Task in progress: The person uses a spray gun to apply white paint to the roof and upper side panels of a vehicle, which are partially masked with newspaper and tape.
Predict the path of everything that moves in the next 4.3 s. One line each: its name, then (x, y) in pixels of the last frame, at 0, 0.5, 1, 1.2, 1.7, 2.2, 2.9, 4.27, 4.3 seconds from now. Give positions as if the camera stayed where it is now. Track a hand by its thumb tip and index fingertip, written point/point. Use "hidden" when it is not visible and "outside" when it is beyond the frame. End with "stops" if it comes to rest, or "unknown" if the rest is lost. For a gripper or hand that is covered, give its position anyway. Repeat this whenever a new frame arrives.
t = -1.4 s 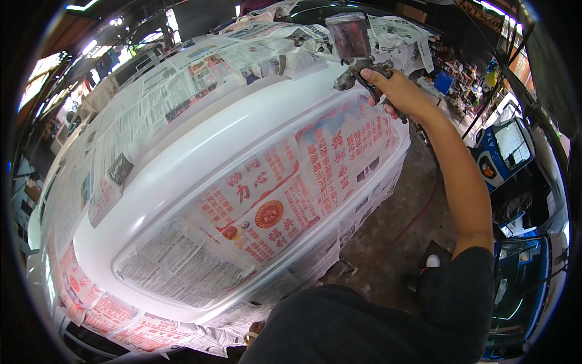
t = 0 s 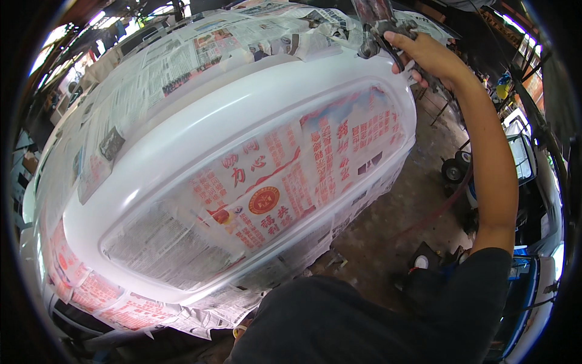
metal spray gun with paint cup: (382, 32) (345, 31) (242, 65) (184, 97) (99, 165) (69, 233) (90, 206) (308, 181) (305, 180)
red air hose: (441, 207) (421, 210) (382, 219) (342, 234) (249, 272) (181, 288) (212, 285) (341, 279) (337, 280)
left hand: (258, 302)/(261, 304) (258, 315)/(259, 317) (261, 323)/(262, 325) (266, 323)/(267, 325) (269, 327)/(270, 330) (281, 328)/(287, 330) (285, 331)/(287, 331) (314, 261)/(323, 251) (318, 260)/(325, 251)
right hand: (385, 35)/(398, 61) (339, 37)/(357, 50) (243, 57)/(270, 81) (177, 89)/(206, 106) (82, 161)/(118, 161) (50, 238)/(74, 232) (72, 214)/(94, 201) (315, 215)/(305, 201) (313, 215)/(303, 201)

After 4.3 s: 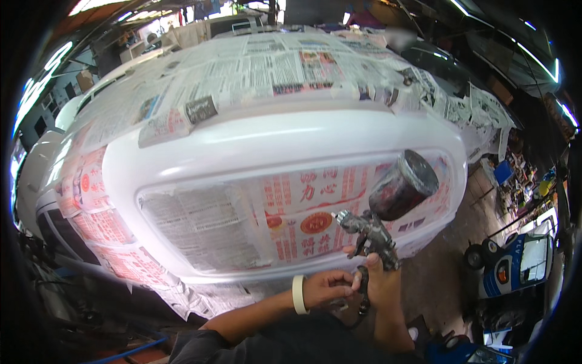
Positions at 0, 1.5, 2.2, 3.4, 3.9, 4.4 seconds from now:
metal spray gun with paint cup: (375, 220) (330, 189) (172, 198) (192, 265) (244, 253) (351, 209)
red air hose: (361, 314) (331, 295) (243, 286) (263, 309) (296, 303) (331, 292)
left hand: (347, 292)/(356, 287) (310, 307)/(319, 297) (264, 308)/(271, 299) (272, 322)/(282, 316) (288, 310)/(293, 301) (323, 292)/(329, 280)
right hand: (373, 251)/(364, 237) (319, 221)/(328, 213) (171, 229)/(183, 217) (200, 286)/(209, 273) (250, 283)/(253, 263) (336, 233)/(339, 226)

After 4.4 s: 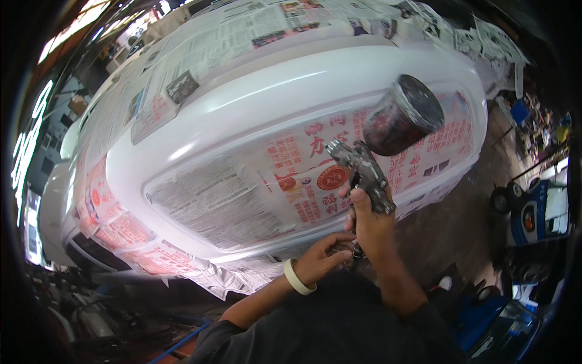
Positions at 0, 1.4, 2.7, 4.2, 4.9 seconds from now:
metal spray gun with paint cup: (366, 157) (455, 117) (492, 108) (472, 180) (394, 226)
red air hose: (356, 255) (404, 227) (435, 218) (422, 258) (384, 273)
left hand: (349, 254)/(354, 239) (349, 255)/(352, 244) (361, 273)/(365, 255) (360, 276)/(362, 258) (361, 291)/(366, 273)
right hand: (351, 187)/(355, 178) (445, 128)/(443, 131) (490, 116)/(485, 125) (465, 187)/(467, 191) (389, 240)/(396, 238)

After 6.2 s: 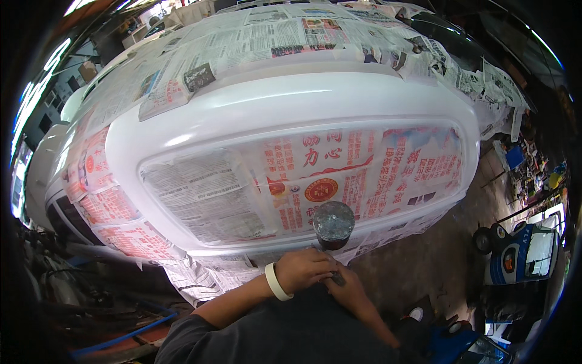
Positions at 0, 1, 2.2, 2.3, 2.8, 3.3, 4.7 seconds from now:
metal spray gun with paint cup: (332, 248) (372, 190) (464, 166) (452, 164) (428, 145) (308, 146) (470, 145)
red air hose: hidden (346, 289) (414, 284) (398, 281) (363, 274) (323, 276) (363, 278)
left hand: (330, 276)/(336, 268) (351, 264)/(354, 261) (295, 288)/(298, 286) (288, 287)/(291, 284) (264, 296)/(268, 295) (262, 304)/(258, 306) (284, 286)/(275, 287)
right hand: (323, 279)/(327, 261) (359, 220)/(358, 206) (453, 188)/(450, 187) (440, 184)/(440, 184) (415, 162)/(419, 164) (298, 181)/(313, 174) (459, 157)/(458, 167)

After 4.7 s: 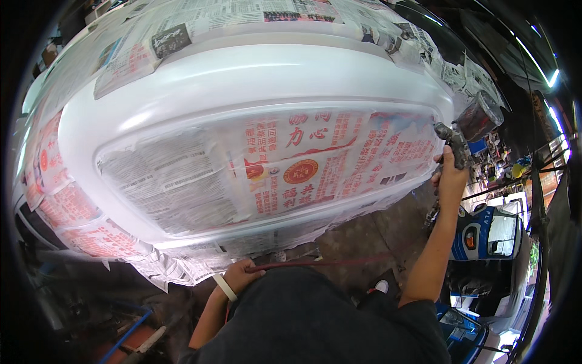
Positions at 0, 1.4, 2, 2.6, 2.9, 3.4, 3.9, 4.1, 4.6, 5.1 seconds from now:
metal spray gun with paint cup: (457, 136) (454, 87) (480, 84) (451, 66) (415, 49) (284, 13) (301, 12) (341, 13) (441, 50) (482, 91)
red air hose: (350, 262) (404, 284) (416, 265) (421, 276) (420, 284) (397, 293) (409, 286) (418, 288) (420, 276) (417, 258)
left hand: (263, 274)/(253, 276) (295, 296)/(282, 290) (307, 293)/(297, 286) (302, 294)/(294, 289) (302, 300)/(293, 294) (294, 304)/(285, 296) (292, 303)/(286, 298) (293, 304)/(288, 298) (295, 299)/(289, 295) (301, 295)/(295, 290)
right hand: (446, 147)/(442, 155) (457, 98)/(455, 113) (477, 88)/(476, 98) (446, 62)/(445, 78) (415, 46)/(415, 66) outside/(285, 22) outside/(306, 17) outside/(344, 20) (441, 56)/(444, 73) (475, 97)/(476, 103)

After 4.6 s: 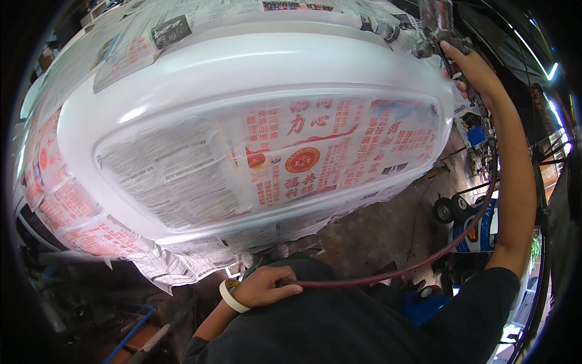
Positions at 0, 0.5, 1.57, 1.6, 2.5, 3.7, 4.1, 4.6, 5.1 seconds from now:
metal spray gun with paint cup: (440, 38) (482, 81) (303, 192) (293, 204) (244, 227) outside (182, 19) (93, 83) outside
red air hose: (427, 262) (423, 245) (324, 290) (322, 289) (311, 278) (370, 337) (329, 334) (292, 322) (371, 336)
left hand: (300, 290)/(293, 286) (305, 286)/(299, 281) (322, 266)/(329, 260) (323, 267)/(331, 260) (296, 263)/(295, 259) (273, 309)/(282, 300) (257, 312)/(265, 304) (262, 314)/(269, 304) (278, 310)/(286, 301)
right hand: (440, 44)/(444, 61) (475, 86)/(476, 92) (327, 231)/(318, 210) (315, 240)/(304, 217) (265, 256)/(254, 239) outside/(343, 22) (158, 2)/(199, 26) (51, 80)/(87, 80) (309, 3)/(343, 28)

